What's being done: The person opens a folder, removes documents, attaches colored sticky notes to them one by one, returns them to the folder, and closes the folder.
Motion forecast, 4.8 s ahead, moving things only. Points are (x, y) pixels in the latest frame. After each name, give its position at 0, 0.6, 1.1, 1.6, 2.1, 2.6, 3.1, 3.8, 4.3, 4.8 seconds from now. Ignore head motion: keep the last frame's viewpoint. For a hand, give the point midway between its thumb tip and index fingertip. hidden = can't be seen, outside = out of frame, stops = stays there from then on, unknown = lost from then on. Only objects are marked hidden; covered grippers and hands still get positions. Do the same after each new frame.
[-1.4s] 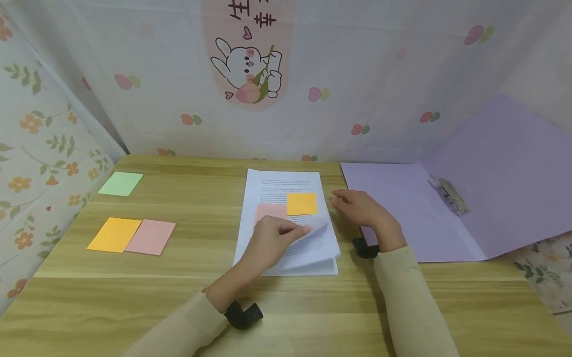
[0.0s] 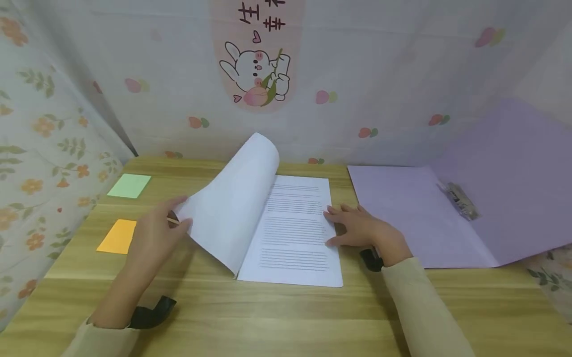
stapled white document with pink and orange notes: (282, 226) (290, 228) (278, 197) stops
green sticky note pad: (130, 185) (130, 185) (130, 185) (133, 183) (138, 186) (140, 182) (158, 178) (246, 214) (285, 229) (280, 229)
left hand: (190, 210) (202, 243) (178, 209) (124, 193) (129, 197) (137, 186) (161, 186) (257, 210) (299, 223) (280, 197)
right hand: (328, 227) (346, 225) unknown

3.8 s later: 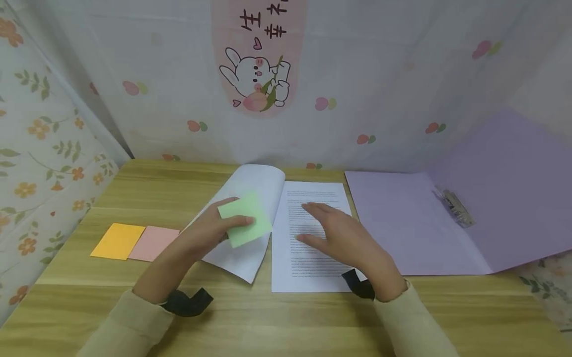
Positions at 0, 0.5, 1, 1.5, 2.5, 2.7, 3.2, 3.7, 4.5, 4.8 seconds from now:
green sticky note pad: (245, 220) (284, 236) (279, 235) (278, 235) (277, 239) (277, 239) (276, 236) (266, 234) (127, 225) (69, 235)
single green sticky note: hidden hidden hidden hidden (281, 222) (284, 219) (302, 204) (320, 192) (323, 191) (326, 191)
left hand: (255, 215) (297, 229) (278, 203) (279, 203) (278, 207) (281, 205) (283, 206) (279, 213) (134, 213) (71, 211)
right hand: (302, 226) (284, 237) (277, 238) (278, 238) (291, 224) (297, 217) (318, 199) (335, 188) stops

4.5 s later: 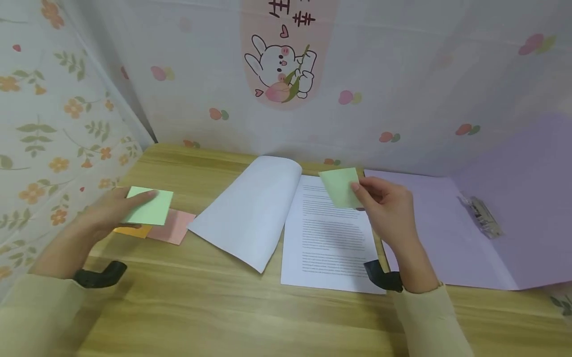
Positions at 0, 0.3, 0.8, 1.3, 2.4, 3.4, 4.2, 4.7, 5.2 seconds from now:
green sticky note pad: (148, 206) (96, 212) (111, 214) hidden (109, 222) stops
single green sticky note: (342, 187) (345, 187) (346, 186) (347, 186) (328, 185) (330, 208) (320, 220) stops
left hand: (155, 197) (98, 190) (106, 200) unknown
right hand: (356, 184) (357, 183) (361, 184) (360, 186) (343, 195) (345, 193) (335, 207) stops

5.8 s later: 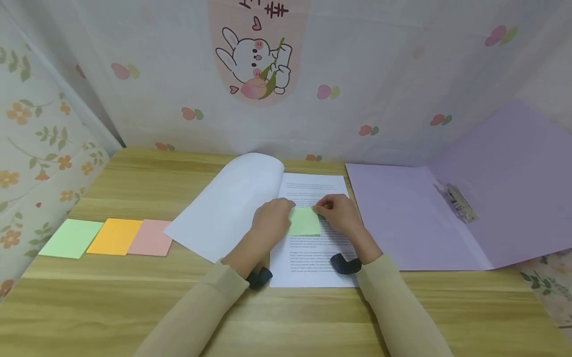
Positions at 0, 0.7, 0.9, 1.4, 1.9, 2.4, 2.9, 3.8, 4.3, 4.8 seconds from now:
left hand: (294, 213) (293, 219) (292, 219) (295, 221) (294, 221) (294, 224) (293, 224) (206, 191) (194, 202) (195, 209)
right hand: (319, 209) (319, 203) (304, 211) (297, 221) (311, 220) (313, 221) (315, 225) unknown

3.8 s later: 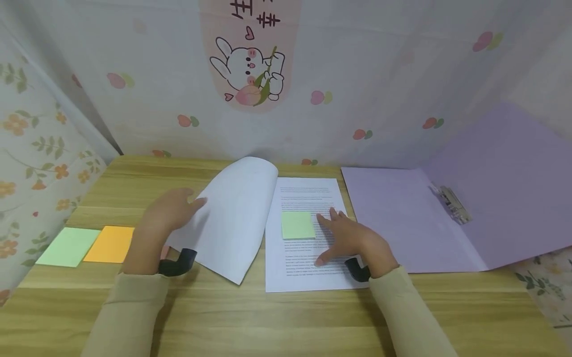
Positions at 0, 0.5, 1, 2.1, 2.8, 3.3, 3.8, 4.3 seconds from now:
stapled white document with pink and orange notes: (277, 229) (276, 229) (273, 229) (299, 229) stops
left hand: (202, 197) (190, 208) (192, 215) (275, 224) (271, 210) (262, 206) (265, 204) (271, 214)

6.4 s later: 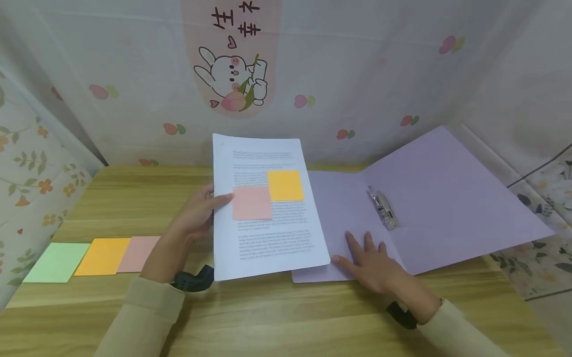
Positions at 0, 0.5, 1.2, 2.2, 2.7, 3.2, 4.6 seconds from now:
stapled white document with pink and orange notes: (265, 203) (245, 193) (243, 190) (244, 186) (240, 189) (236, 197) (257, 220)
purple folder with metal clip: (377, 216) (359, 219) (361, 219) (338, 221) (329, 219) (317, 220) (307, 223)
left hand: (236, 188) (215, 179) (211, 175) (208, 172) (208, 172) (208, 180) (226, 205)
right hand: (345, 246) (359, 235) (387, 247) (353, 253) (340, 254) (326, 259) (314, 233)

